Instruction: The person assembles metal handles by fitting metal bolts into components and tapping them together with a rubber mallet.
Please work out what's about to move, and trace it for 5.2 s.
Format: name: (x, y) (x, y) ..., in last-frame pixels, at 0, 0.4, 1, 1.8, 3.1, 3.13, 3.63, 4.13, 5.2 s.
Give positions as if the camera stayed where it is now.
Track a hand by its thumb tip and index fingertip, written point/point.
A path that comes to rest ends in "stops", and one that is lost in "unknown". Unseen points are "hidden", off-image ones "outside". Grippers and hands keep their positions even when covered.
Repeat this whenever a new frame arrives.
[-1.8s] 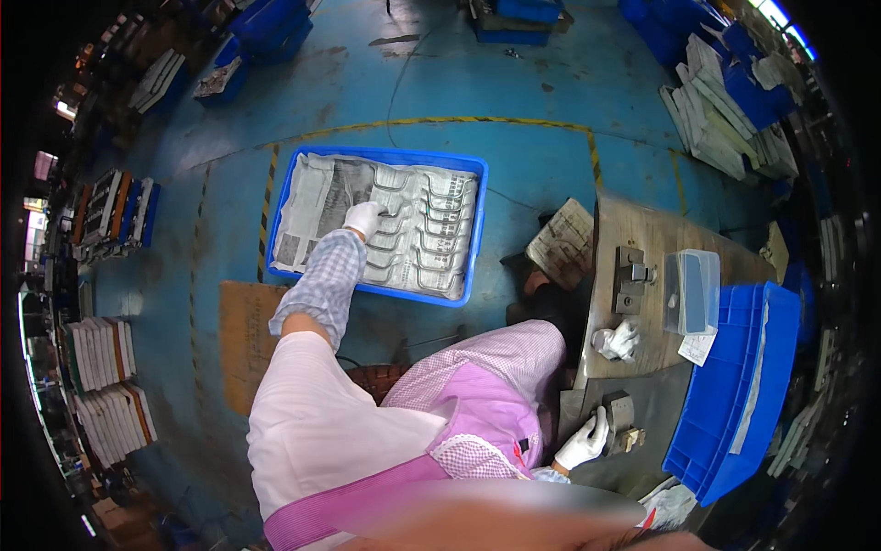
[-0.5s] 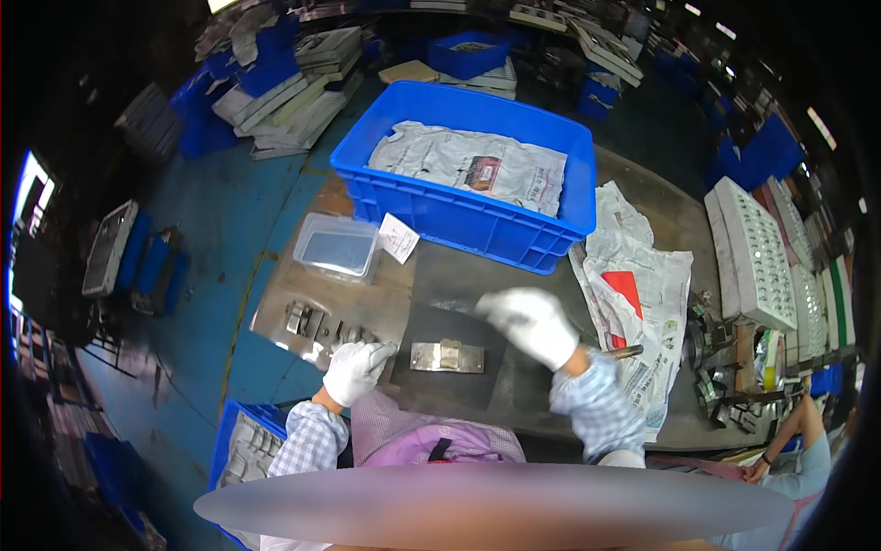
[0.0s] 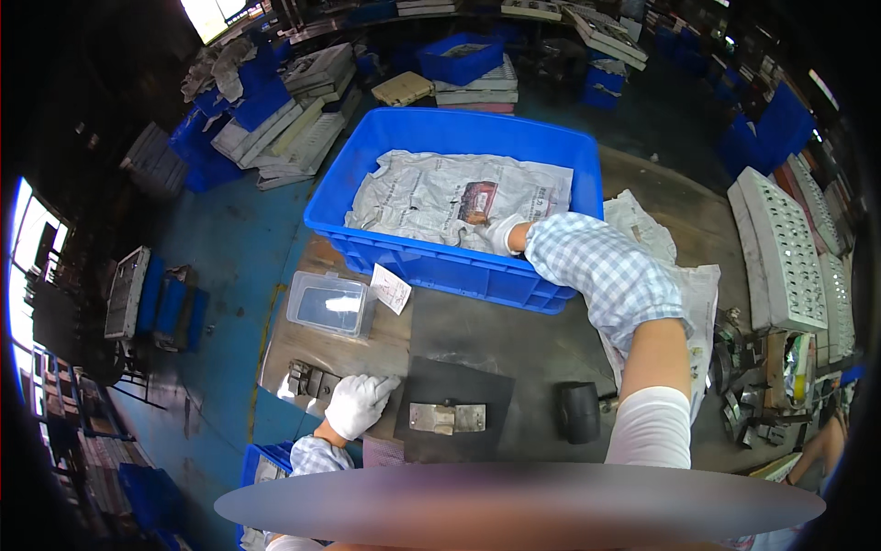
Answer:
curved metal handle: hidden hidden hidden (468, 224) (506, 352) stops
curved metal handle: hidden hidden hidden (350, 206) (411, 335) stops
curved metal handle: hidden hidden hidden hidden hidden hidden hidden (471, 330) (436, 338)
curved metal handle: hidden hidden hidden (459, 210) (456, 344) stops
curved metal handle: hidden hidden hidden hidden hidden hidden (518, 232) (480, 347) (480, 343)
left hand: (382, 397)/(390, 385) (386, 382)/(396, 370) (367, 238)/(356, 227) (360, 182)/(367, 175) (434, 378)/(442, 364) (435, 379)/(442, 364) (411, 388)/(417, 375) (466, 320)/(484, 325) (421, 362)/(421, 349)
right hand: (485, 249)/(476, 232) (474, 232)/(467, 229) (452, 262)/(441, 266) (492, 260)/(488, 240) (512, 242)/(519, 233) (516, 250)/(524, 240) (517, 214)/(521, 213) (497, 365)/(491, 355) (526, 253)/(524, 243)

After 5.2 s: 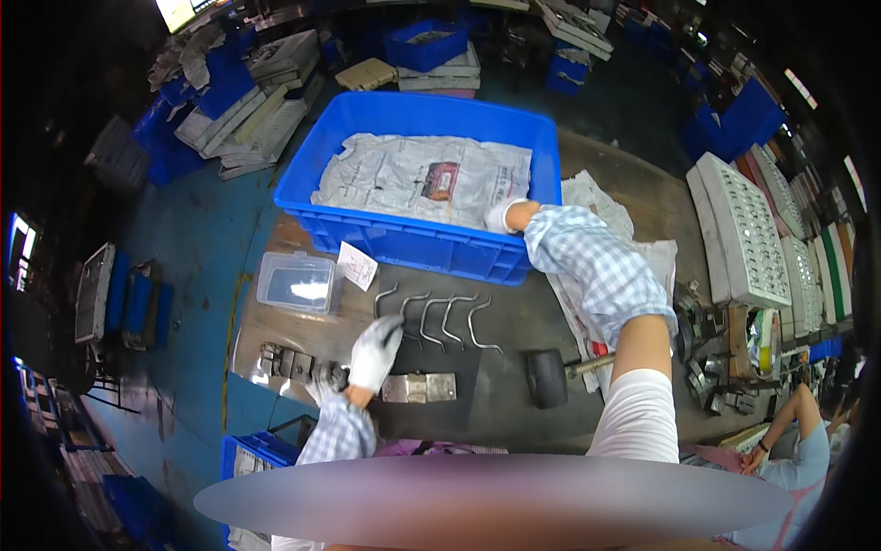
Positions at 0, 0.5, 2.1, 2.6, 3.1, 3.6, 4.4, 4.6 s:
crumpled newspaper sheet with photo: (424, 179) (397, 182) (611, 269) (614, 285) (612, 283) (610, 269) (607, 311) (610, 300)
flat red rectangular packet: (588, 288) (588, 288) (588, 288) hidden hidden hidden (707, 329) (620, 332)
left hand: (385, 338)/(384, 326) (357, 367)/(358, 359) (536, 269)/(540, 281) (554, 292)/(549, 305) (558, 299)/(553, 301) (560, 289)/(555, 284) (574, 362)/(583, 346) (579, 379)/(587, 356)
right hand: (478, 231)/(476, 222) (456, 229)/(457, 221) (626, 322)/(623, 316) (609, 320)/(609, 314) (619, 322)/(616, 313) (630, 308)/(635, 296) (713, 347)/(715, 335) (642, 330)/(642, 315)

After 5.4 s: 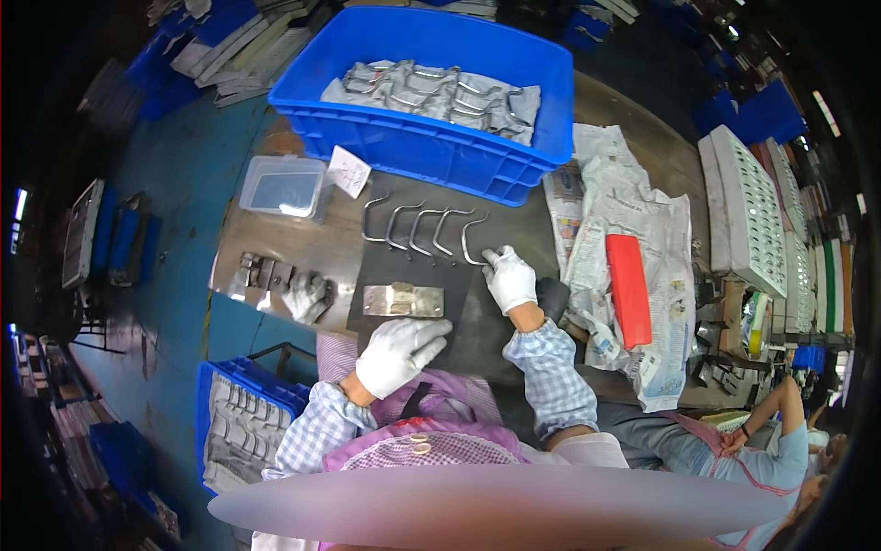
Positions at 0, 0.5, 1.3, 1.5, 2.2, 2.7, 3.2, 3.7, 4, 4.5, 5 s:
black rubber mallet: (553, 302) (553, 302) (548, 307) (541, 299) (560, 293) (526, 299) stops
curved metal jig block: (403, 300) (403, 300) (403, 300) (403, 300) (403, 300) (403, 300) (400, 302) (400, 300) (402, 288) (404, 284) (407, 280)
curved metal handle: (465, 240) (425, 332) (380, 367) (388, 365) (386, 334) (395, 346) (400, 293) (400, 292) (403, 255) (404, 245) (406, 242)
left hand: (442, 346)/(445, 329) (436, 334)/(438, 337) (374, 375)/(363, 366) (379, 365)/(369, 356) (397, 322)/(393, 349) (389, 346)/(382, 335) (393, 317)/(366, 282) (388, 311)/(363, 288) (387, 294)/(365, 277) (389, 285)/(366, 274) (391, 282)/(368, 273)
right hand: (487, 268)/(490, 255) (493, 359)/(482, 350) (539, 334)/(560, 319) (526, 324)/(536, 315) (557, 320)/(563, 304) (418, 350)/(413, 333) (435, 306)/(433, 287) (425, 316)/(434, 290) (422, 299)/(437, 274) (426, 291)/(438, 267) (428, 288)/(441, 264)

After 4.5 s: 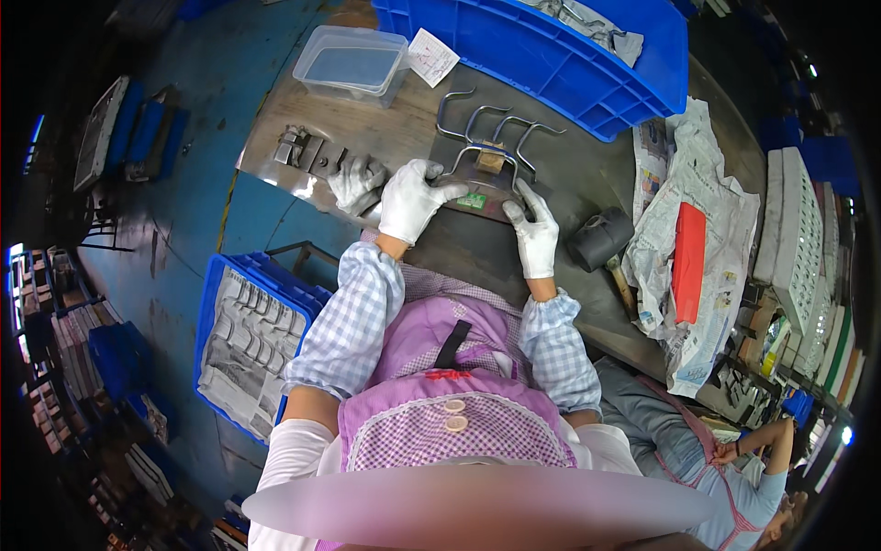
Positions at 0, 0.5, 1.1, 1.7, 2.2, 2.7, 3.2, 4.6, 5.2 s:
black rubber mallet: (603, 245) (603, 245) (603, 245) (603, 245) (603, 245) (598, 242) (714, 277) (623, 213) (623, 213)
curved metal jig block: (479, 191) (482, 188) (474, 213) (470, 209) (470, 209) (470, 209) (470, 209) (472, 214) (481, 190)
curved metal handle: (489, 149) (492, 147) (476, 200) (480, 202) (411, 112) (413, 121) (416, 133) stops
curved metal handle: (440, 114) (440, 114) (440, 114) (440, 114) (440, 114) (426, 97) (471, 245) (474, 204) (488, 146)
left hand: (460, 189)/(434, 173) (463, 186)/(437, 171) (451, 225)/(434, 187) (467, 214)/(458, 174) (423, 119)/(408, 119) (438, 104)/(423, 105) (469, 243)/(454, 244) (453, 226)/(430, 188) (461, 193)/(437, 171)
right hand: (503, 205)/(518, 183) (505, 203)/(520, 182) (497, 238)/(518, 208) (496, 217)/(496, 193) (630, 259)/(639, 245) (590, 272)/(619, 255) (580, 279)/(578, 264) (494, 239)/(510, 212) (498, 209)/(520, 185)

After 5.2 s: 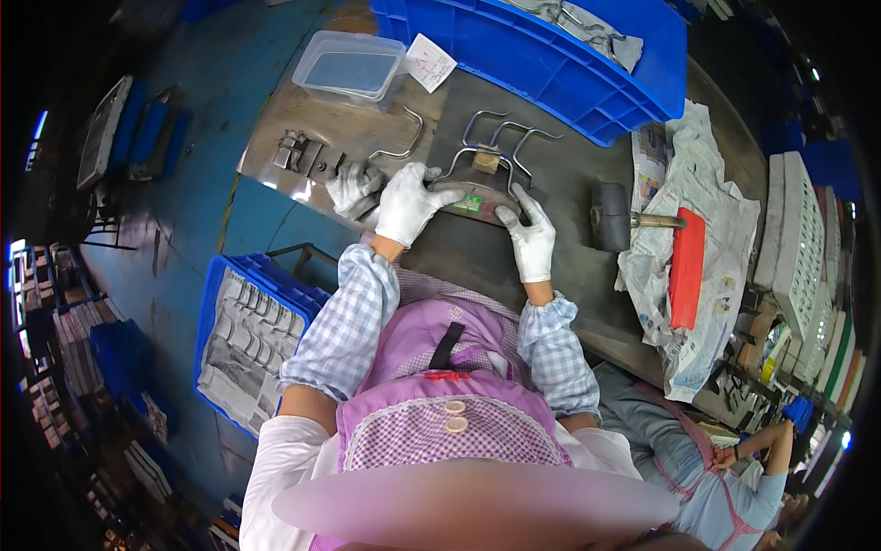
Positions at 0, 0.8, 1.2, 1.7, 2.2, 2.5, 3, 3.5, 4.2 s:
black rubber mallet: (618, 218) (615, 215) (595, 231) (608, 212) (618, 274) (612, 243) stops
curved metal jig block: (476, 196) (469, 213) (469, 213) (469, 213) (469, 213) (469, 213) (469, 217) (473, 204) (475, 200)
curved metal handle: (483, 152) (437, 148) stops
curved metal handle: (467, 131) (467, 131) (467, 121) (471, 255) (468, 239) (473, 266) (470, 207) (479, 174) (481, 160)
left hand: (456, 198)/(432, 176) (454, 157)/(444, 148) (459, 126)/(451, 116) (462, 248)/(451, 251) (455, 249)/(443, 249) (458, 267)/(448, 259) (447, 233)/(429, 189) (448, 210)/(430, 181) (456, 203)/(430, 183)
right hand: (493, 214)/(515, 190) (631, 206)/(623, 188) (597, 256)/(610, 249) (585, 238)/(576, 233) (633, 307)/(638, 286) (486, 277)/(486, 256) (506, 237)/(518, 213) (487, 226)/(510, 198) (488, 221)/(516, 195)

